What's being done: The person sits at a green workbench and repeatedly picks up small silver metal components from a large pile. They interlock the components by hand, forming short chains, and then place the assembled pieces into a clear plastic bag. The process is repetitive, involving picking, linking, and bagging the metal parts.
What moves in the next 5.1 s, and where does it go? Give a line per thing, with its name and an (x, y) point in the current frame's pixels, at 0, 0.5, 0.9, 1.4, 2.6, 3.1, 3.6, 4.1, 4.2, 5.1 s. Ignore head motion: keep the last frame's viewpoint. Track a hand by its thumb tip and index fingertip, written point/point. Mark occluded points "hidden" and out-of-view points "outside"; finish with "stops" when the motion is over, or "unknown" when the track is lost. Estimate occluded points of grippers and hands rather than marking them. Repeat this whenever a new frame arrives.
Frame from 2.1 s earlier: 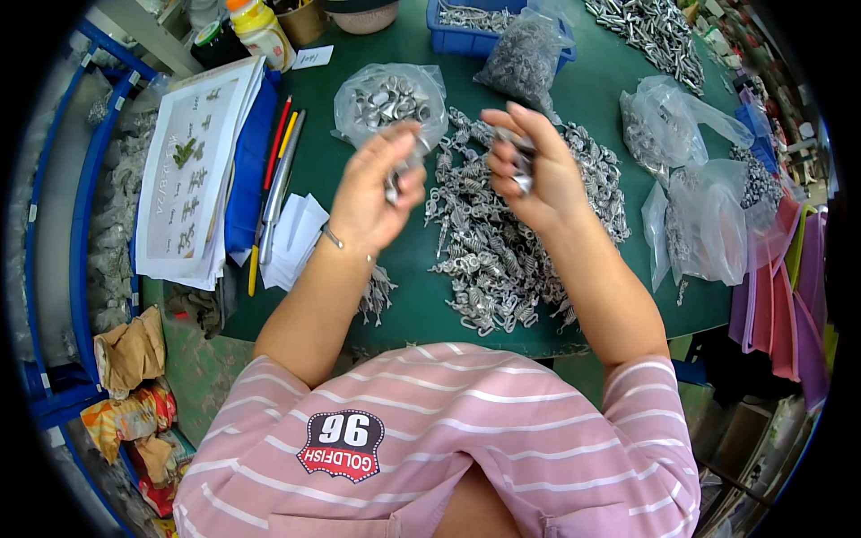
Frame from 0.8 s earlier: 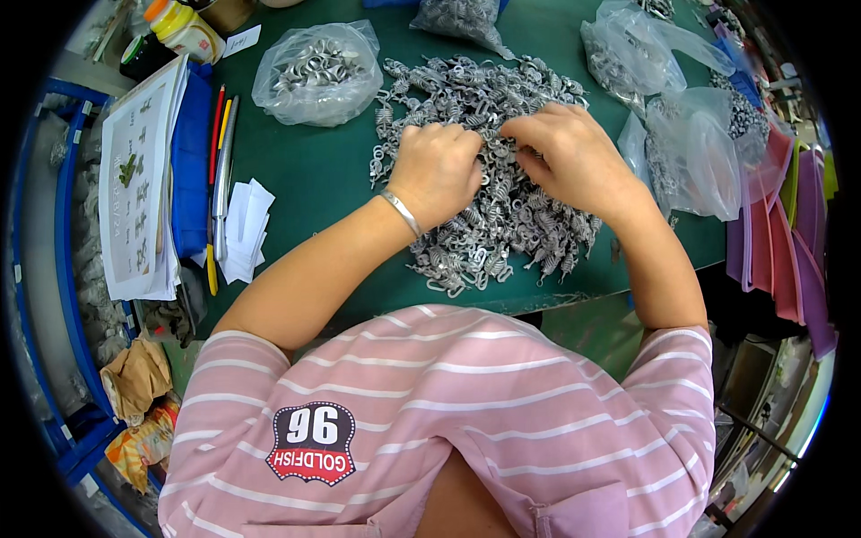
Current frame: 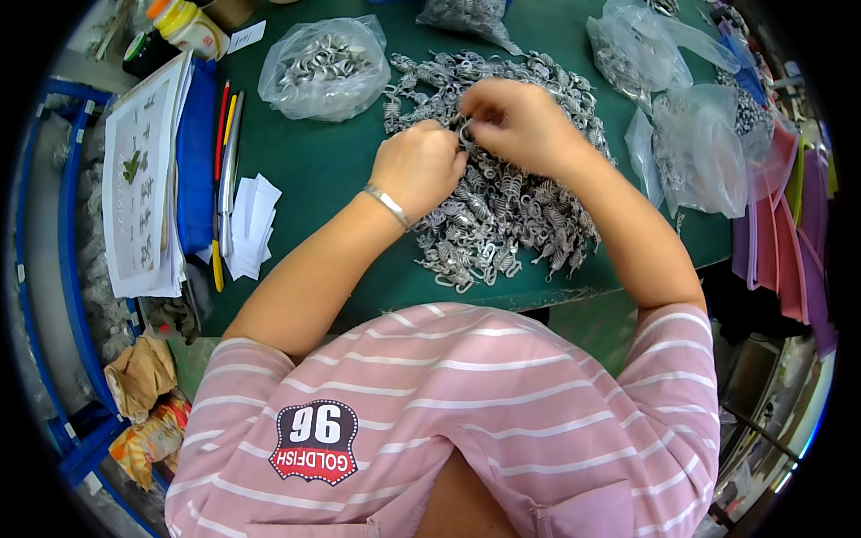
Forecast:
handful of silver rings: (410, 134) (385, 144) (366, 151) hidden (407, 167) (351, 59) hidden hidden hidden hidden
left hand: (459, 154)/(448, 152) (450, 167)/(442, 164) (373, 122)/(382, 124) (397, 140)/(396, 125) (399, 105)/(429, 118) (388, 55)/(371, 30) (522, 152)/(527, 134) (475, 183)/(474, 161) (513, 203)/(522, 172) (469, 135)/(477, 119)
right hand: (482, 121)/(473, 106) (473, 144)/(466, 140) (479, 121)/(470, 114) (452, 140)/(446, 135) (414, 153)/(409, 124) (569, 154)/(572, 137) (560, 154)/(554, 140) (562, 142)/(543, 125) (563, 138)/(543, 121) (566, 146)/(562, 135)

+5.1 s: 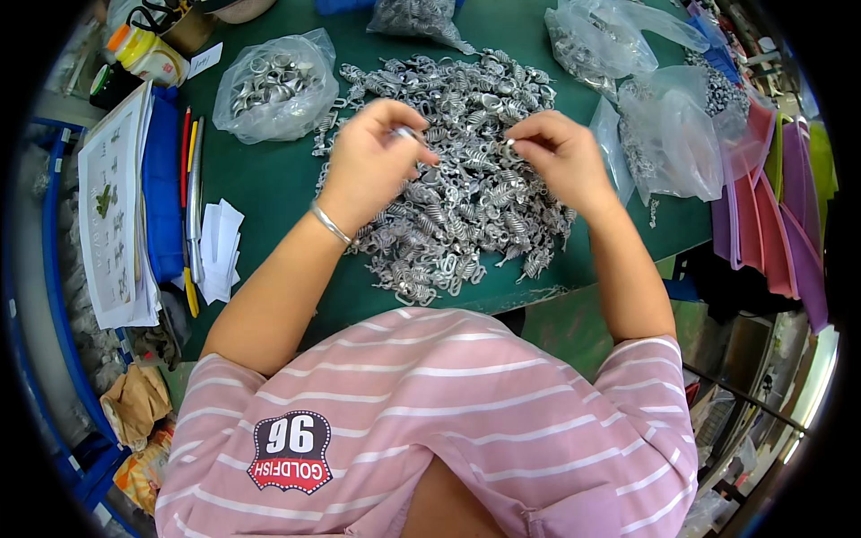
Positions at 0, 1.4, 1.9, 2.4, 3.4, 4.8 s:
handful of silver rings: (406, 134) (364, 147) (380, 147) (386, 170) (418, 172) hidden
left hand: (418, 143)/(426, 125) (397, 145)/(394, 144) (413, 145)/(416, 143) (387, 131)/(405, 139) (397, 122)/(434, 131) (416, 290)/(433, 209)
right hand: (523, 143)/(517, 132) (511, 82)/(513, 77) (504, 85)/(520, 88) (535, 70)/(537, 69) (445, 109)/(444, 94) (483, 261)/(534, 178)

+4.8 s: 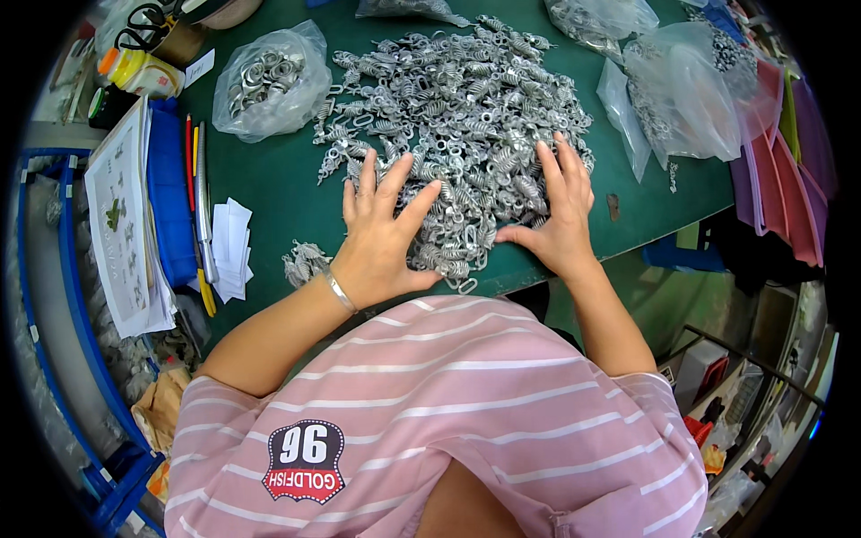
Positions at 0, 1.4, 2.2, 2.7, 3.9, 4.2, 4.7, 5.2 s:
large pile of silver metal parts: (457, 141) (457, 122) (440, 100) (448, 102) stops
left hand: (432, 271)/(441, 185) (361, 96)/(344, 74) (435, 203)/(426, 168) (418, 178)/(410, 148) (399, 177)/(406, 170) (401, 179)/(408, 170) (407, 183)/(412, 169) (416, 191)/(416, 178)
right hand: (500, 236)/(545, 145) (443, 287)/(426, 281) (473, 144)/(463, 106) (476, 148)/(463, 116) (455, 191)/(462, 143) (455, 200)/(465, 151) (460, 201)/(465, 160) (462, 189)/(465, 172)

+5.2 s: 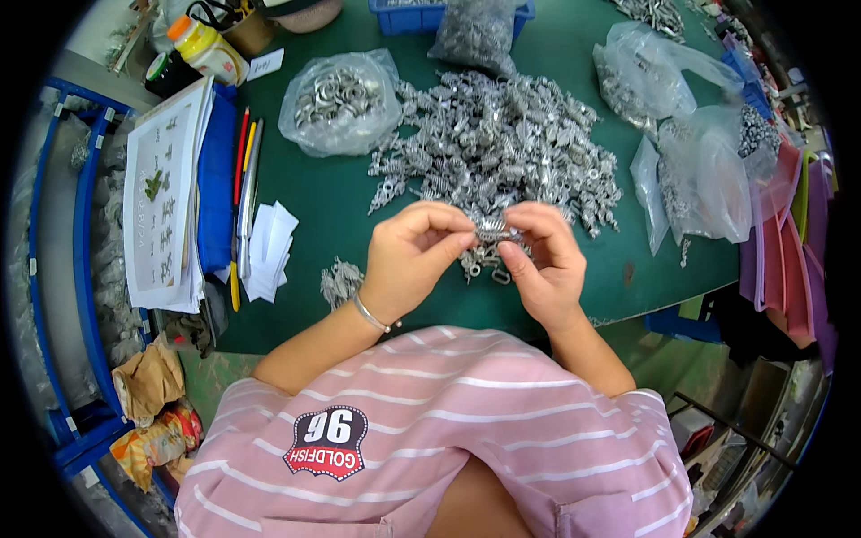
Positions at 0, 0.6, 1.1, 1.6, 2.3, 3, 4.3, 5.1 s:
large clear plastic bag: hidden hidden hidden hidden hidden hidden (651, 109) (601, 109)
left hand: (465, 237)/(468, 226) (427, 229)/(425, 220) (431, 225)/(431, 215) (302, 249)/(288, 236) (317, 289)/(313, 280) (323, 294)/(318, 284) (611, 242)/(568, 200) (621, 188)/(597, 164)
right hand: (505, 243)/(511, 229) outside (507, 10)/outside outside unknown

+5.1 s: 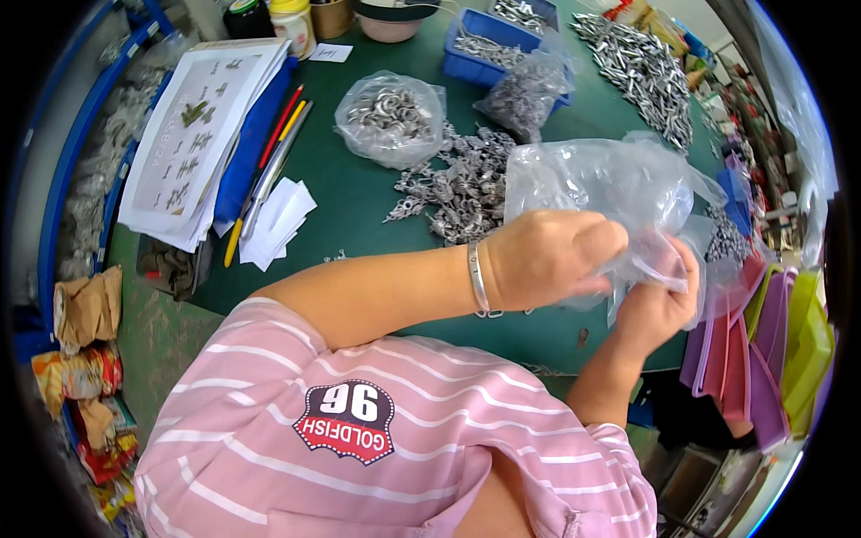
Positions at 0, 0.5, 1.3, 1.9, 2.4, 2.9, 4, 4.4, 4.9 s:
small clear plastic bag: (525, 91) (525, 91) (615, 108) (570, 122) (562, 140) (581, 86) (541, 81) (531, 59) (549, 39)
large clear plastic bag: (605, 195) (534, 147) (530, 54) (539, 192) (527, 192) (570, 116) (532, 111) (522, 82) (520, 84)
left hand: (605, 253)/(593, 231) (468, 127)/(475, 95) (518, 52)/(501, 41) (568, 153)/(559, 133) (516, 200)/(477, 159) (577, 140)/(555, 49) (527, 42)/(519, 39) (525, 17)/(519, 13) outside
right hand: (660, 251)/(669, 242) (626, 136)/(616, 124) (678, 121)/(678, 134) (582, 189)/(612, 120) (523, 251)/(566, 216) (576, 148)/(607, 102) (580, 68)/(577, 66) (577, 56)/(578, 55) (569, 78)/(579, 61)

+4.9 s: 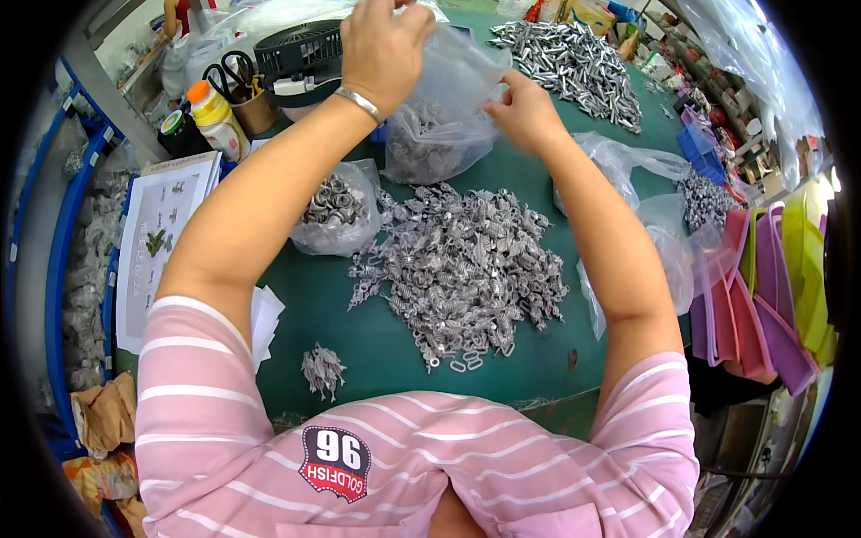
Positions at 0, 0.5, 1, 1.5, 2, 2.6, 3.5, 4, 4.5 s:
small clear plastic bag: (444, 81) (374, 65) (320, 268) (325, 310) (333, 278) (363, 297) (233, 312) (254, 391) (284, 399)
large clear plastic bag: (437, 132) (411, 140) stops
small bunch of grey metal pieces: (323, 370) (323, 370) (323, 370) (323, 370) (323, 370) (323, 370) (323, 370) (342, 345) (363, 319)
left hand: (429, 25)/(424, 18) (284, 71)/(291, 79) (254, 227)/(235, 213) (349, 340)/(272, 286) (304, 305)/(298, 294) (313, 306)/(304, 276) (218, 324)/(208, 322) (234, 422)/(229, 419) (257, 427)/(254, 422)
right hand: (484, 108)/(490, 85) (463, 123)/(479, 44) (387, 290)/(367, 270) (355, 292)/(358, 288) (366, 286)/(367, 270) (403, 248)/(388, 208) (331, 311)/(321, 259) (345, 360)/(324, 343) (381, 293)/(355, 287)

